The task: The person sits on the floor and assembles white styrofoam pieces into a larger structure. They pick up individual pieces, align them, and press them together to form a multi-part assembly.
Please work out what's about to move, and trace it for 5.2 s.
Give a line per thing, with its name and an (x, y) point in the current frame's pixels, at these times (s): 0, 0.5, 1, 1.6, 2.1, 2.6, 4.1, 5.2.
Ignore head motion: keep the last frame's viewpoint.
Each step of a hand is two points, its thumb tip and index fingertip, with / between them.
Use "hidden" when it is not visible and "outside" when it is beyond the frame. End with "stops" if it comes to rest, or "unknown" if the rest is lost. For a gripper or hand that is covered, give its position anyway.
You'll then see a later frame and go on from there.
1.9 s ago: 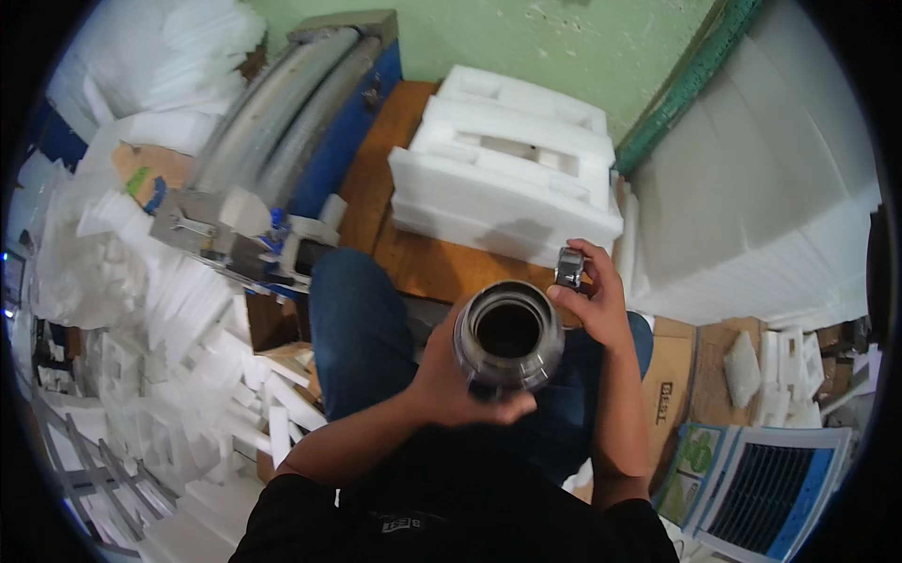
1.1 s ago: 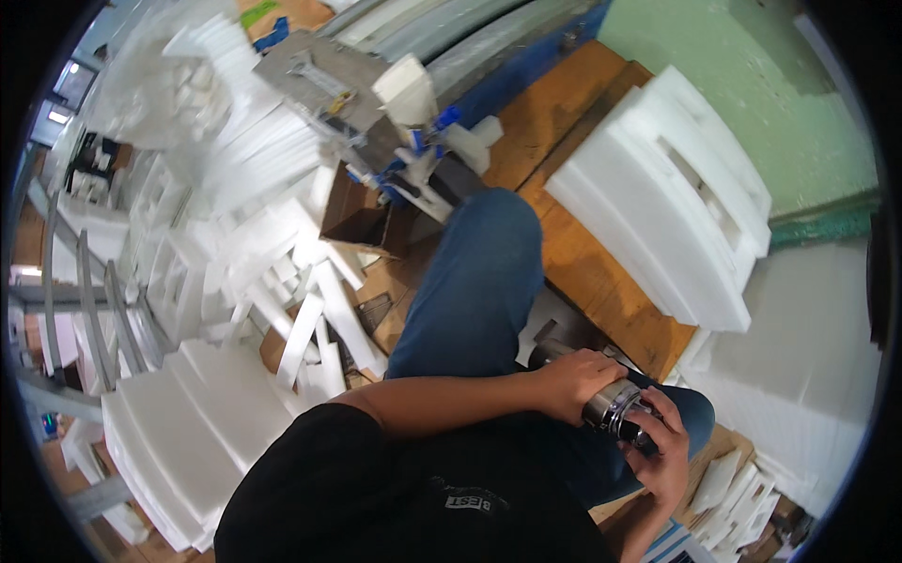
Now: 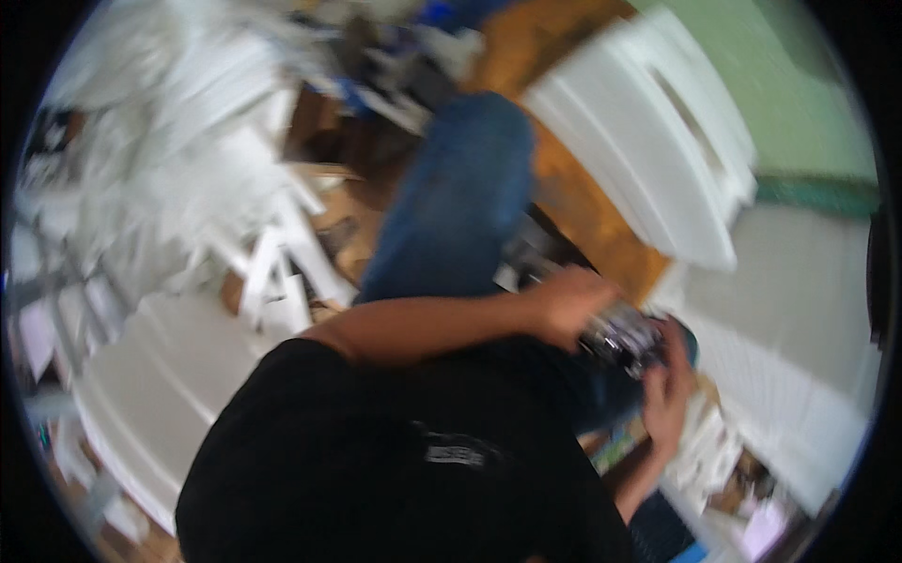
stainless steel thermos bottle: (581, 312) (581, 316) (578, 321) (600, 367) (650, 311) (381, 226) (379, 161) hidden
shiny thermos lid: (638, 346) (622, 364) (628, 369) (637, 406) (713, 418) (401, 264) hidden hidden
left hand: (578, 344)/(614, 297) (576, 347)/(615, 309) (582, 354)/(625, 317) (584, 405)/(641, 364) (675, 351)/(737, 292) (374, 241)/(406, 236) (374, 149)/(391, 148) (659, 97)/(676, 57)
right hand: (656, 349)/(661, 322) (617, 369)/(644, 346) (647, 370)/(664, 349) (614, 405)/(654, 379) (698, 419)/(755, 398) (381, 265)/(374, 240) (480, 310)/(478, 284) (733, 213)/(752, 214)

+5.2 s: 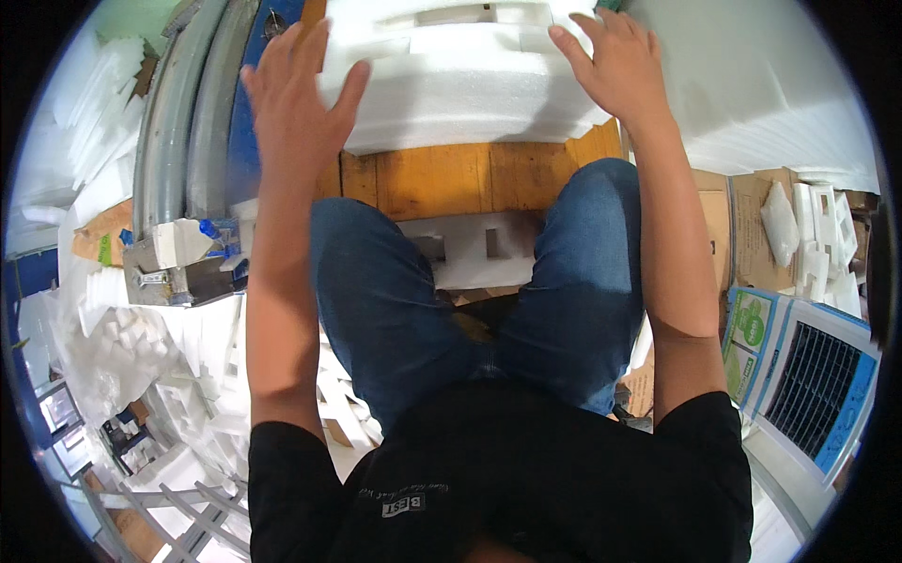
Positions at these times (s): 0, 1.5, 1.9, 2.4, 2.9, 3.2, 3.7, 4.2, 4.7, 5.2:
long white foam strip: (462, 84) (462, 84) (462, 84) (462, 84) (462, 84) (462, 84) (462, 84) (462, 84) outside outside
white foam frame with cutouts: (465, 21) (465, 21) (465, 21) (465, 21) outside (436, 2) (444, 60) (510, 54) (473, 6) (429, 16)
left hand: (356, 73)/(323, 31) (389, 58)/(356, 37) (385, 59)/(350, 40) (391, 56)/(358, 38) (383, 45)/(358, 34) (340, 22)/(336, 21) (262, 112)/(265, 111) (421, 109)/(380, 116) (422, 97)/(416, 88) (522, 86)/(517, 94)
right hand: (562, 39)/(584, 11) (552, 43)/(575, 52) (549, 48)/(574, 42) (544, 33)/(565, 19) (420, 5)/outside (400, 40)/(423, 16) (526, 135)/(488, 119) (580, 94)/(595, 47) (583, 58)/(652, 5) (603, 36)/(670, 5)

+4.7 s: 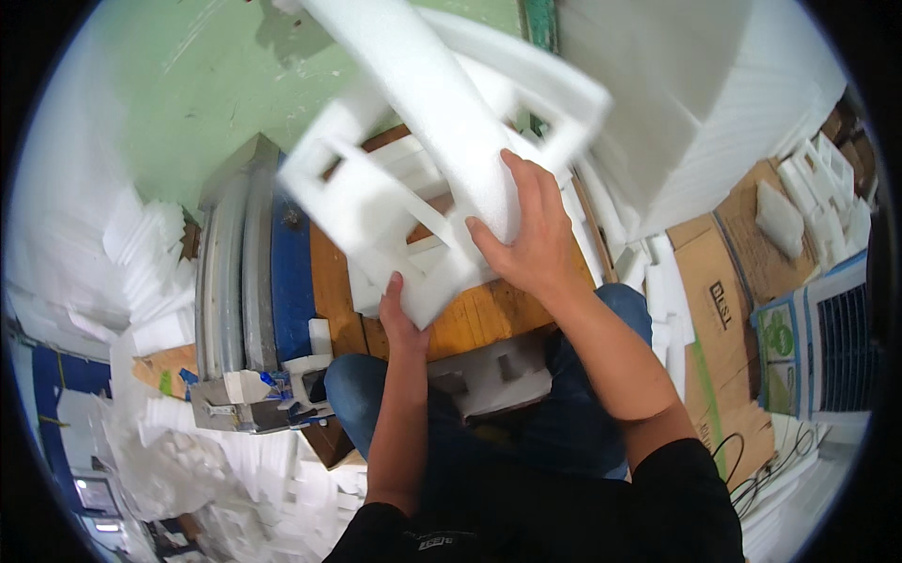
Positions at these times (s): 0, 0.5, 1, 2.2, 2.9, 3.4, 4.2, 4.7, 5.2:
long white foam strip: (444, 106) (487, 101) (410, 151) (241, 275) (216, 282) (201, 278) (211, 178) (250, 195) (275, 151)
white foam frame with cutouts: (430, 176) (404, 189) (391, 184) (391, 184) (391, 184) (391, 184) (385, 206) (396, 214) (400, 193)
left hand: (401, 272)/(401, 261) (481, 235)/(484, 239) (411, 225)/(449, 228) (285, 268)/(301, 251) (271, 281)/(288, 261) (271, 285)/(286, 259) (376, 216)/(380, 210) (466, 276)/(462, 270) (474, 312)/(470, 304)
right hand: (482, 222)/(512, 153) (491, 196)/(535, 134) (450, 229)/(457, 172) (294, 255)/(251, 256) (228, 285)/(201, 281) (198, 290)/(182, 281) (234, 184)/(234, 182) (294, 196)/(294, 174) (335, 167)/(322, 124)

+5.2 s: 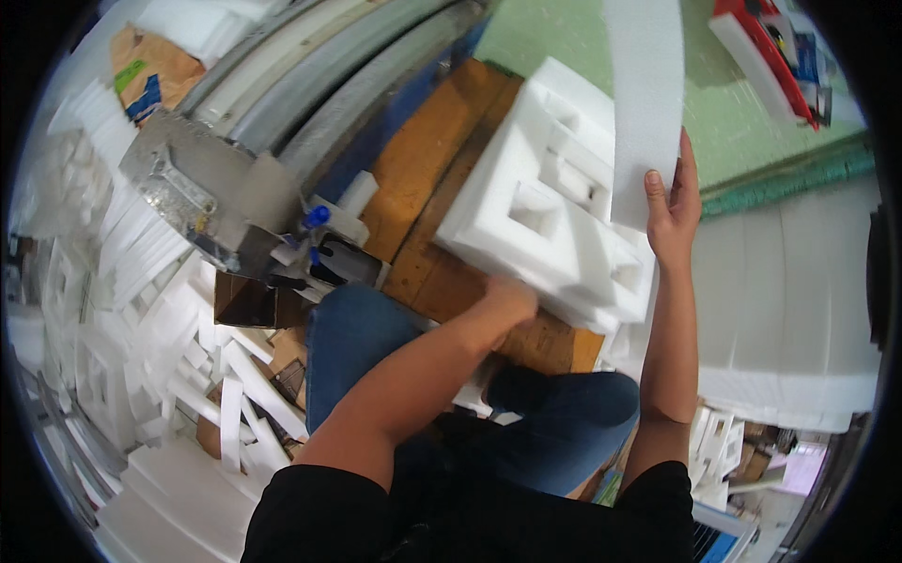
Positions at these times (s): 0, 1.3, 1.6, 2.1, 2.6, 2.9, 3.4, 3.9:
long white foam strip: (648, 91) (611, 186) (578, 211) (571, 219) (569, 222) (569, 225) stops
white foam frame with cutouts: (567, 183) (596, 178) stops
left hand: (518, 323)/(514, 310) (453, 157)/(445, 135) (515, 125)/(500, 108) (510, 134)/(496, 115) (508, 136)/(493, 118) stops
right hand: (650, 167)/(676, 132) (650, 281)/(661, 253) (641, 278)/(645, 245) (636, 271)/(636, 238) stops

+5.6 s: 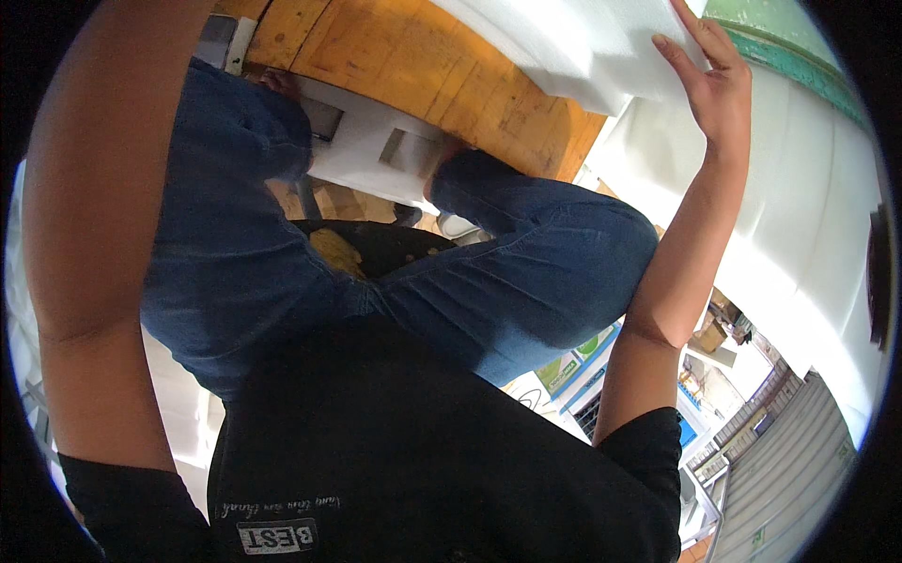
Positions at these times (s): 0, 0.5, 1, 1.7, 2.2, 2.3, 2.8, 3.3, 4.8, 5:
long white foam strip: (620, 28) (628, 49) (625, 59) outside outside outside outside outside (589, 19) (586, 25)
right hand: (663, 48)/outside (659, 45)/outside (658, 43)/outside (652, 44)/outside (651, 45)/outside (645, 39)/outside (648, 36)/outside (656, 44)/outside (689, 4)/(679, 18) (690, 5)/(679, 18)

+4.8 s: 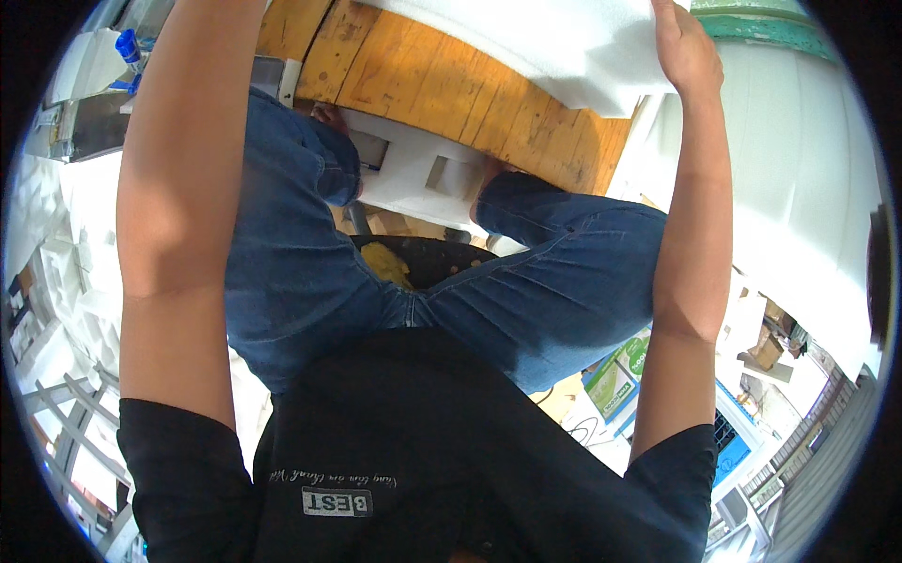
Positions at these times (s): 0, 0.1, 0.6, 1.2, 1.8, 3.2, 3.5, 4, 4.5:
long white foam strip: (571, 28) (570, 34) (576, 31) (563, 19) (552, 8) outside outside stops
right hand: outside/(663, 10) outside/(663, 10) outside/(662, 7) outside/(658, 7) outside/(657, 5) outside outside outside outside

